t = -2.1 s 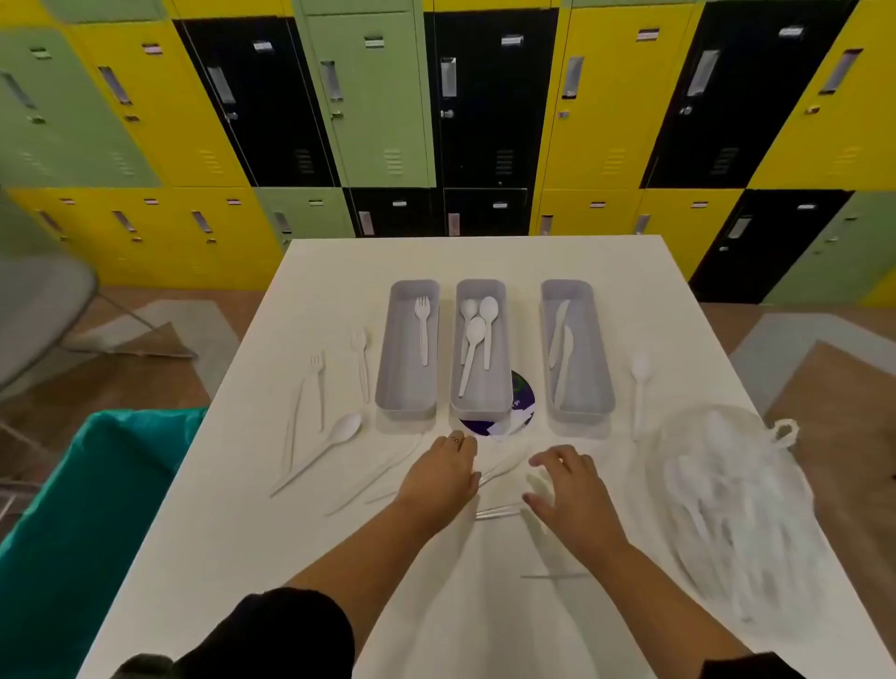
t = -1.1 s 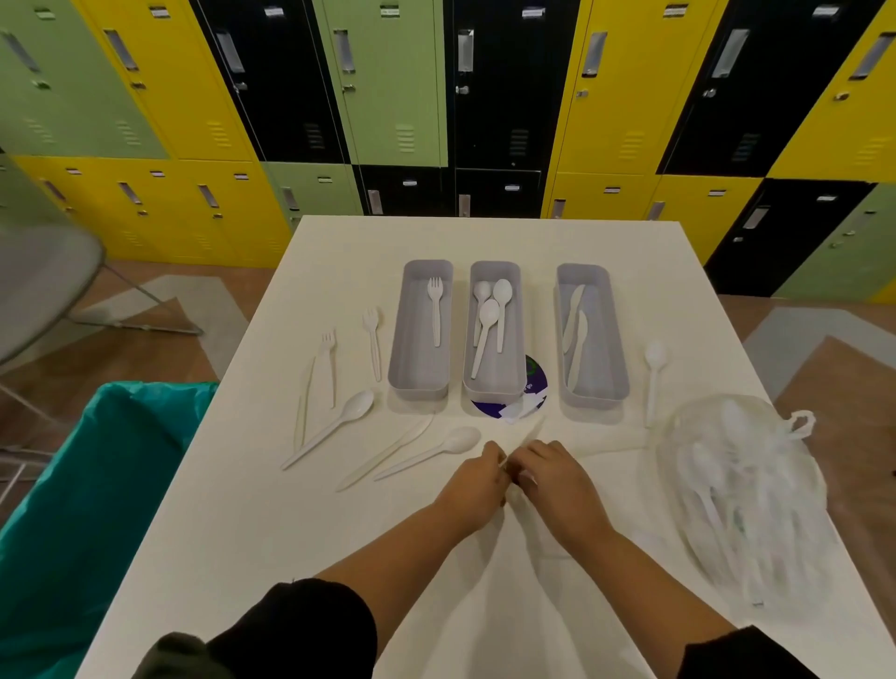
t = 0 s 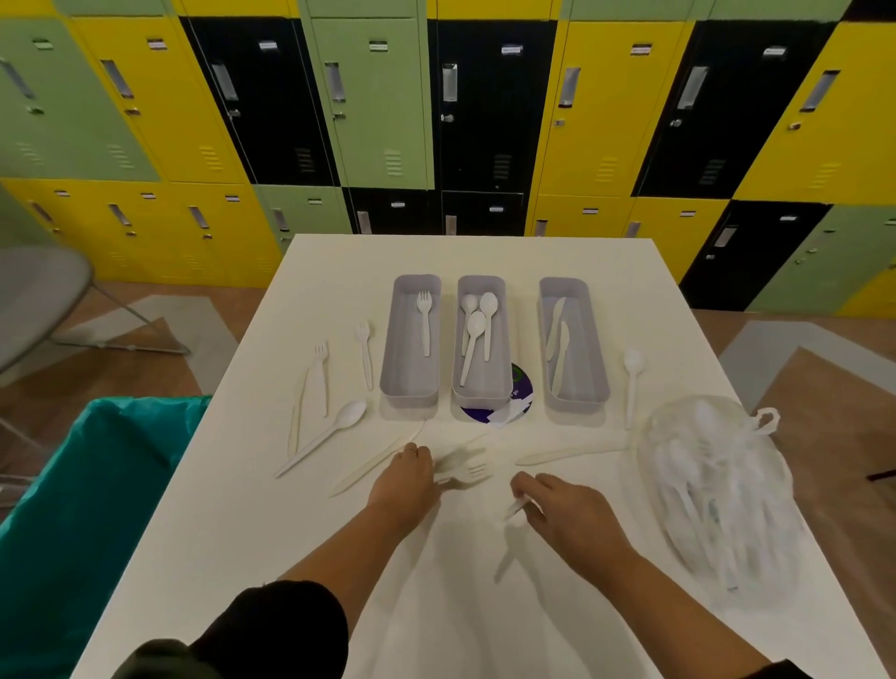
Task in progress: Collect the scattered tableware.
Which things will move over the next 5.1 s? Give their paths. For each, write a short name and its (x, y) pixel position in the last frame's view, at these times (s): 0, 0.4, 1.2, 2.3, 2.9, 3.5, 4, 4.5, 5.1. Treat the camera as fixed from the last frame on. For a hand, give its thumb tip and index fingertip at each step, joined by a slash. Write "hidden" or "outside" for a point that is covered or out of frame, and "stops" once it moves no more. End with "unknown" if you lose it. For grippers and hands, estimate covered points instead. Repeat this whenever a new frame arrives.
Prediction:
bunch of white and cream plastic cutlery: (451, 468) (420, 426) (375, 424) (306, 422) (310, 423) (299, 417) (435, 377) (574, 420) (603, 437)
small bunch of white plastic spoons and forks: hidden hidden hidden (347, 348) (333, 353) (392, 341) (522, 379) (642, 415) (681, 373)
white plastic spoon: (521, 504) (475, 457) (427, 420) hidden hidden hidden hidden hidden hidden
left hand: (448, 474)/(421, 462) (403, 447)/(398, 421) (351, 453)/(356, 439) (294, 440)/(285, 444) (296, 443)/(285, 436) (290, 437)/(282, 433) (418, 406)/(414, 398) (551, 437)/(543, 430) (560, 449)/(565, 441)
right hand: (528, 522)/(522, 504) (460, 488)/(458, 470) (430, 460)/(415, 456) (350, 363)/(376, 331) (348, 374)/(353, 367) (383, 355)/(374, 353) (506, 404)/(498, 406) (624, 443)/(611, 431) (663, 387)/(651, 378)

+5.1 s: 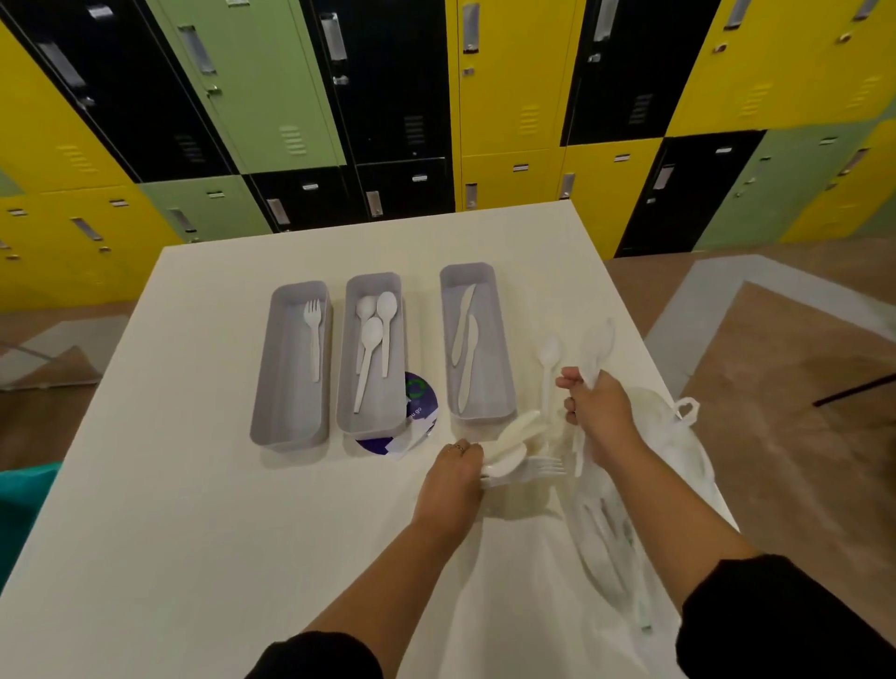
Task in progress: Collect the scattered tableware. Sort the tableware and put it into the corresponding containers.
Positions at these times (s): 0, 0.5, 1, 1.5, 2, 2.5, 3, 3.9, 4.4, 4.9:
bunch of white and cream plastic cutlery: (515, 451) (461, 445) (390, 415) (354, 461) (327, 475) (281, 454) (297, 401) (300, 360) (245, 335) (294, 341)
small bunch of white plastic spoons and forks: (592, 367) (546, 361) (585, 340) (557, 351) (464, 448) (359, 479) (358, 434) (358, 355) (332, 357) (340, 356)
left hand: (467, 473)/(476, 459) (439, 468)/(447, 462) (385, 450)/(381, 432) (362, 489)/(346, 495) (342, 509)/(340, 527) (321, 470)/(320, 481) (328, 420)/(325, 429) (327, 362)/(332, 380) (276, 338)/(269, 357) (323, 359)/(322, 362)
right hand: (574, 385)/(562, 376) (527, 391)/(556, 365) (576, 359)/(597, 357) (546, 377)/(545, 375) (442, 475)/(440, 463) (331, 490)/(326, 483) (337, 445)/(335, 439) (350, 352)/(344, 370) (323, 374)/(316, 367) (331, 370)/(323, 367)

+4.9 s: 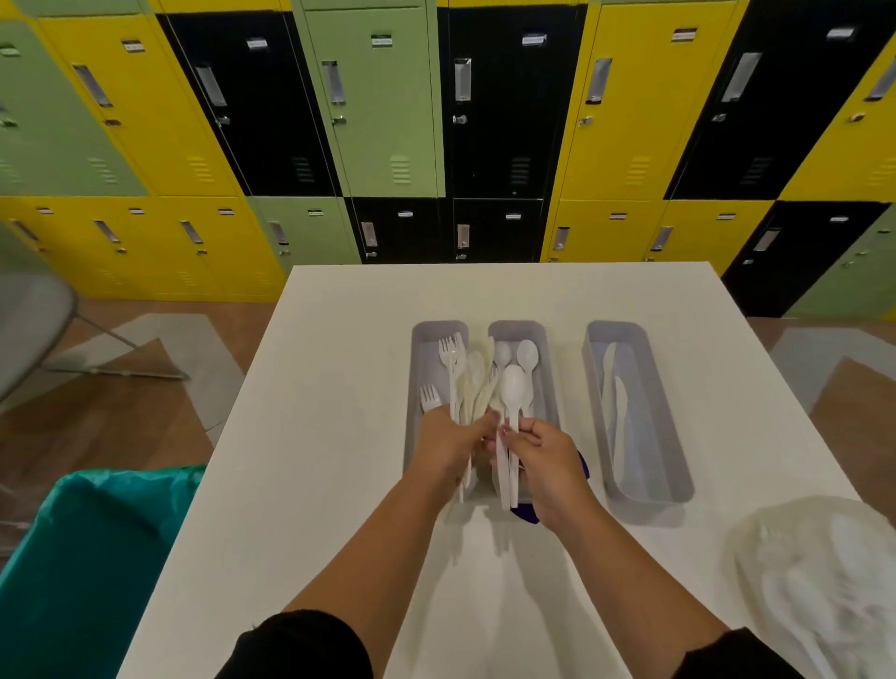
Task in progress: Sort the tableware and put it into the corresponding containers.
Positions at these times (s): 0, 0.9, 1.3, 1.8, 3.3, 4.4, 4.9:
bunch of white and cream plastic cutlery: (466, 392) (444, 384) (494, 406) (511, 412) (461, 415) (475, 418) (473, 415)
left hand: (496, 415)/(494, 419) (457, 393)/(469, 402) (511, 413)/(528, 427) (527, 428)/(548, 436) (479, 417)/(507, 426) (488, 433)/(517, 449) (495, 424)/(512, 448)
right hand: (499, 426)/(492, 422) (520, 414)/(517, 400) (512, 406)/(497, 419) (611, 416)/(590, 410) (522, 390)/(521, 380) (554, 385)/(541, 375) (479, 399)/(477, 417)

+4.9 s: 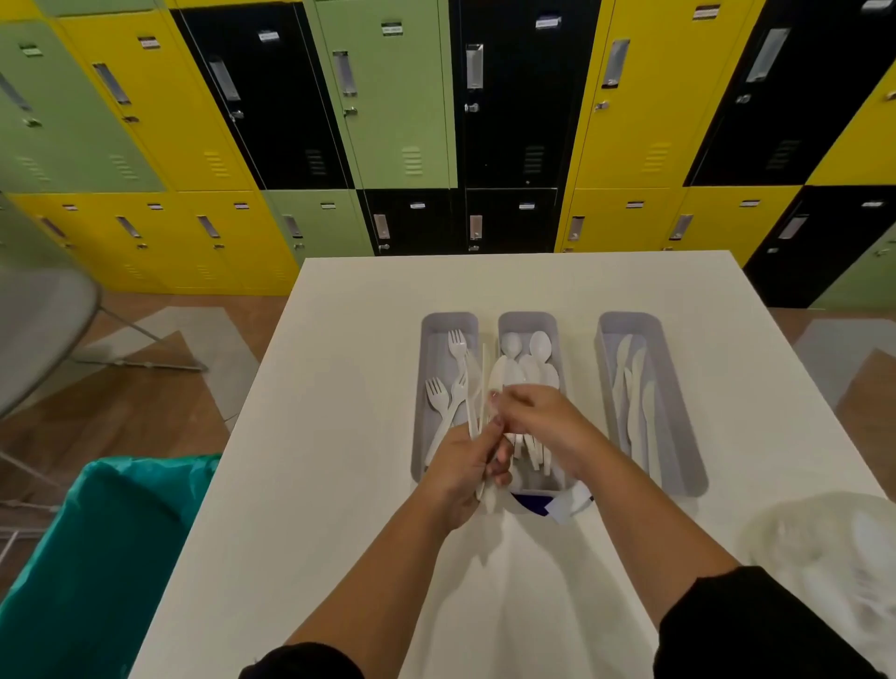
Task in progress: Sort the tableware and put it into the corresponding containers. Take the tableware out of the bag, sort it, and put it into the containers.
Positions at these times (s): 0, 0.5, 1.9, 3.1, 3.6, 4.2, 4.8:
translucent plastic bag of cutlery: (829, 571) (829, 571) (829, 571) outside outside outside outside
bunch of white and cream plastic cutlery: (480, 406) (509, 438) (467, 393) hidden hidden hidden hidden
left hand: (503, 416)/(520, 440) (530, 442)/(557, 468) (467, 414)/(460, 388) (869, 606)/(885, 536) (868, 576)/(873, 579) (842, 551)/(824, 550) (542, 605)/(533, 629)
right hand: (487, 390)/(485, 408) (568, 371)/(555, 372) (621, 414)/(615, 392) (861, 623)/outside outside (880, 560)/(820, 561) (565, 585)/(549, 570)

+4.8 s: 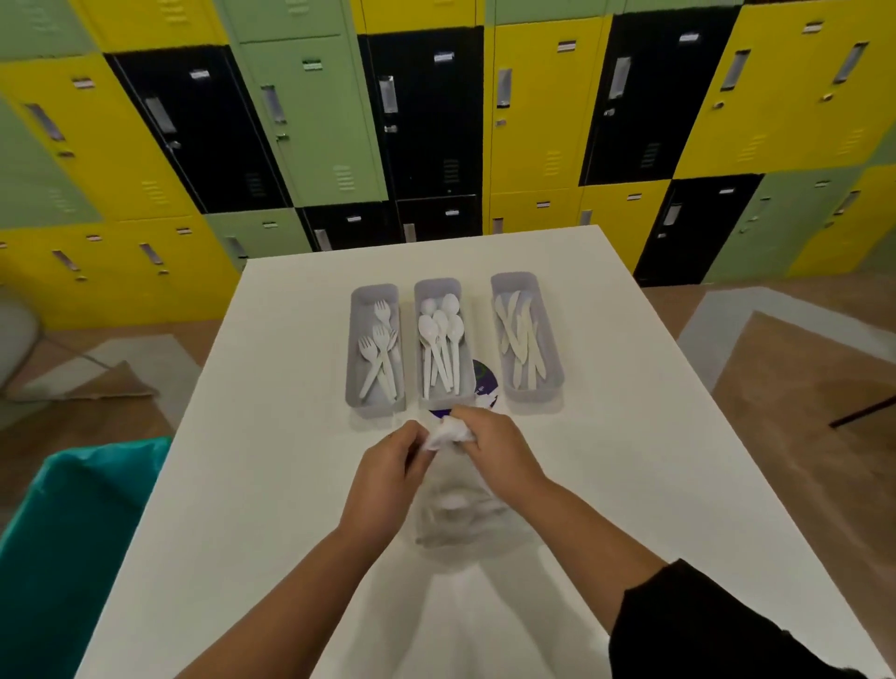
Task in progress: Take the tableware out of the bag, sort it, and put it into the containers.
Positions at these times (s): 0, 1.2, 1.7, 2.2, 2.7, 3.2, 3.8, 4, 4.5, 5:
translucent plastic bag of cutlery: (459, 490) (455, 504) (446, 509) (436, 502) (455, 499) (447, 503) (439, 514) stops
large bunch of white plastic forks and spoons: hidden hidden hidden hidden hidden hidden (405, 509) (405, 508) (408, 505) (414, 492)
left hand: (431, 443)/(425, 458) (359, 487)/(351, 490) (412, 489)/(417, 476) (414, 490)/(406, 496) (396, 546)/(397, 437) (431, 518)/(432, 444) (400, 561)/(390, 451) (401, 554)/(385, 448) (401, 542)/(384, 452) (399, 519)/(385, 456)
right hand: (452, 435)/(442, 430) (533, 466)/(530, 445) (458, 500)/(440, 488) (423, 511)/(457, 518) (498, 463)/(506, 470) (422, 530)/(427, 465) (430, 550)/(422, 460) (436, 541)/(418, 454) (416, 541)/(416, 488) (437, 513)/(424, 481)

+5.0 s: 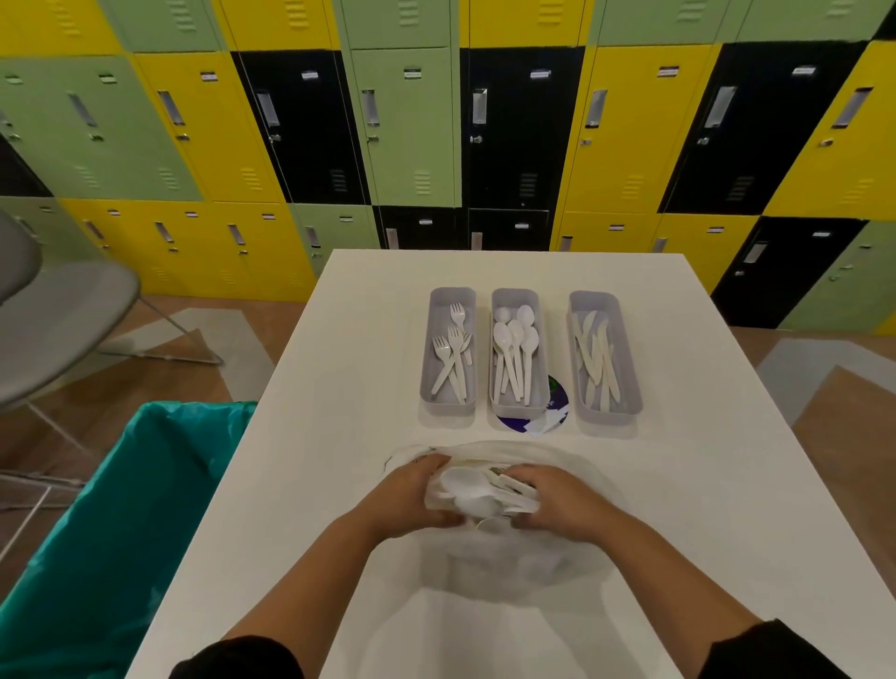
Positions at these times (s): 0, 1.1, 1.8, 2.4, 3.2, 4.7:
large bunch of white plastic forks and spoons: (483, 494) (542, 399) (574, 393) (559, 400) (547, 396) (536, 410)
white plastic fork: hidden hidden (532, 425) (467, 356) (466, 344) hidden
few white plastic forks: hidden hidden hidden hidden (520, 346) (482, 325)
left hand: (468, 517)/(455, 454) (497, 417)/(508, 419) (526, 430)/(520, 455) (469, 366)/(483, 359) (531, 357)/(538, 369) (490, 327)/(505, 328)
right hand: (507, 519)/(493, 485) (526, 420)/(527, 441) (554, 376)/(539, 368) (537, 379)/(529, 387) (524, 376)/(510, 377) (517, 388)/(504, 382)

